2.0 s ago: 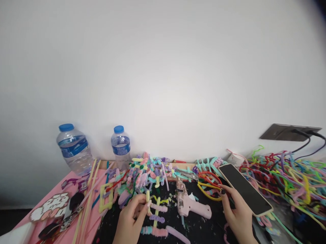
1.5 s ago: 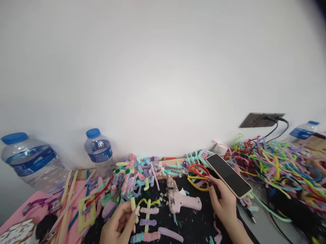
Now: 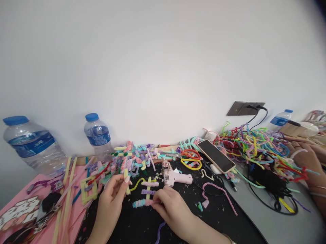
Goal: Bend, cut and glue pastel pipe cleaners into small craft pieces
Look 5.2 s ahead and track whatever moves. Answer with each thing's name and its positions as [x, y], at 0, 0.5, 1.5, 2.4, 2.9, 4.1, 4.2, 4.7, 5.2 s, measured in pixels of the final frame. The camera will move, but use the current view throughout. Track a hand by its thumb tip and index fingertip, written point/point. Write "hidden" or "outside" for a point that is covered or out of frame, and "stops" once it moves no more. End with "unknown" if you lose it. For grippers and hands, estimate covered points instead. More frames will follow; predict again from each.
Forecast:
pale yellow pipe cleaner strip: [126, 180] [144, 197] [147, 212] [142, 213] [143, 212] [138, 197] [134, 191] [133, 188] [140, 186]
pastel fishbone-shaped pipe cleaner craft: [148, 192] [161, 178] [154, 185] [152, 187] [151, 191] [161, 173] [159, 175] [148, 196] [148, 196]
pale pink hot glue gun: [174, 176] [174, 176] [174, 176] [174, 176] [174, 176] [174, 176] [174, 176] [172, 176] [178, 170]
left hand: [130, 180]/[128, 182] [148, 192]/[150, 187] [150, 193]/[155, 193] [150, 195]/[154, 193] [151, 198]/[155, 193] [145, 188]/[145, 183] [139, 183]/[138, 178] [136, 181]/[134, 181] [142, 186]/[142, 184]
right hand: [153, 203]/[154, 205] [165, 188]/[165, 191] [160, 194]/[161, 200] [160, 195]/[159, 195] [161, 195]/[158, 197] [167, 183]/[165, 187] [167, 183]/[164, 186] [178, 183]/[173, 169] [176, 176]/[174, 173]

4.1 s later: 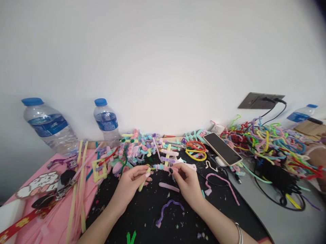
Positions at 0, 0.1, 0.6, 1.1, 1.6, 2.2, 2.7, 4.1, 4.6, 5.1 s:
pale yellow pipe cleaner strip: [144, 180] [140, 174] [140, 172] [146, 170] [149, 171] [149, 171] [148, 170] [140, 167] [144, 170] [157, 180]
pastel fishbone-shaped pipe cleaner craft: [167, 160] [165, 161] [154, 179] [154, 179] [154, 179] [154, 179] [154, 179] [163, 168] [170, 162] [169, 161]
pale pink hot glue gun: [182, 164] [182, 164] [177, 164] [183, 158] [173, 168] [172, 169] [172, 168] [182, 164] stops
left hand: [150, 172]/[150, 168] [145, 168]/[144, 164] [143, 165]/[140, 166] [149, 170]/[148, 169] [152, 173]/[150, 173] [151, 173]/[150, 172] [149, 172]/[149, 172] [143, 165]/[142, 163] [148, 168]/[147, 166] [158, 182]/[160, 178]
right hand: [172, 170]/[170, 173] [172, 170]/[169, 173] [182, 171]/[178, 158] [181, 164]/[179, 161] [171, 174]/[172, 176] [170, 175]/[169, 175] [171, 175]/[169, 175] [167, 177]/[170, 178] [179, 165]/[179, 168] [171, 171]/[177, 172]

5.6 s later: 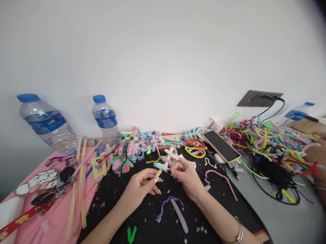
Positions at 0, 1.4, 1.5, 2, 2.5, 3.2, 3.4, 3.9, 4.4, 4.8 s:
pale yellow pipe cleaner strip: [157, 176] [156, 180] [156, 180] [156, 183] [157, 183] [155, 189] [154, 191] [153, 196] stops
pastel fishbone-shaped pipe cleaner craft: [167, 161] [166, 169] [166, 169] [166, 170] [167, 170] [167, 175] [167, 174] [164, 176] stops
left hand: [158, 177]/[160, 174] [159, 180]/[160, 182] [159, 180]/[160, 181] [159, 183]/[159, 182] [160, 183]/[161, 183] [161, 185]/[161, 189] [161, 185]/[161, 187] [161, 184]/[160, 181] [160, 184]/[158, 181] [160, 186]/[157, 176]
right hand: [168, 170]/[169, 159] [165, 179]/[168, 168] [165, 179]/[167, 168] [165, 182]/[166, 168] [165, 181]/[161, 165] [165, 184]/[166, 181] [165, 183]/[167, 181] [164, 187]/[164, 181] [163, 187]/[163, 181] [163, 188]/[160, 180]

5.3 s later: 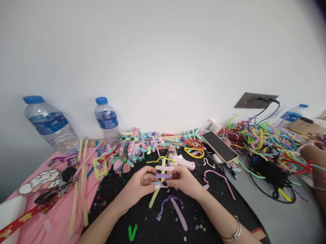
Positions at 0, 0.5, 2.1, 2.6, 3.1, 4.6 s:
pale yellow pipe cleaner strip: [154, 197] [155, 194] [152, 191] [152, 195] [146, 193] hidden
left hand: [160, 185]/[157, 174] [160, 182]/[158, 171] [158, 180]/[156, 170] [159, 180]/[159, 170] [159, 180]/[159, 171] [160, 184]/[156, 193]

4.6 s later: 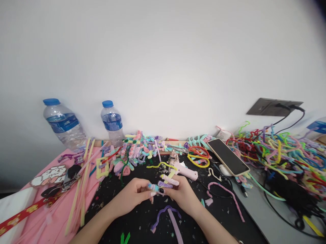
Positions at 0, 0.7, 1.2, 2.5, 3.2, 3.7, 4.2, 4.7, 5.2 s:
pastel fishbone-shaped pipe cleaner craft: [165, 184] [164, 188] [164, 185] [150, 179] [152, 172] stops
pale pink hot glue gun: [181, 168] [181, 168] [181, 168] [181, 168] [181, 168] [181, 167] [195, 158] [194, 169] [186, 175]
lilac folded pipe cleaner strip: [176, 226] [176, 226] [176, 226] [175, 228] [163, 194] [161, 162] [160, 151] [161, 174] [162, 180]
left hand: [157, 192]/[153, 201] [158, 195]/[153, 205] [159, 190]/[157, 196] [148, 185]/[145, 188] [168, 200]/[169, 200] [162, 165]/[155, 171] [163, 154]/[158, 162] [166, 174]/[166, 181] [167, 179]/[166, 189]
right hand: [159, 189]/[164, 191] [159, 193]/[162, 192] [159, 191]/[162, 189] [177, 222]/[176, 223] [164, 191]/[167, 188] [187, 177]/[183, 163] [200, 169]/[197, 153] [188, 176]/[185, 178] [181, 183]/[181, 187]

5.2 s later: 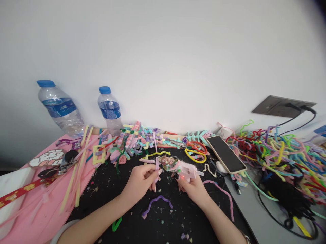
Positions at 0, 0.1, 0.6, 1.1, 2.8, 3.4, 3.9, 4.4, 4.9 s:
right hand: [175, 175]/[174, 179] [175, 175]/[174, 179] [175, 174]/[175, 179] [175, 174]/[177, 180] [176, 176]/[173, 178] [176, 176]/[173, 178] [176, 175]/[174, 178] [176, 177]/[178, 184] [176, 177]/[181, 185]

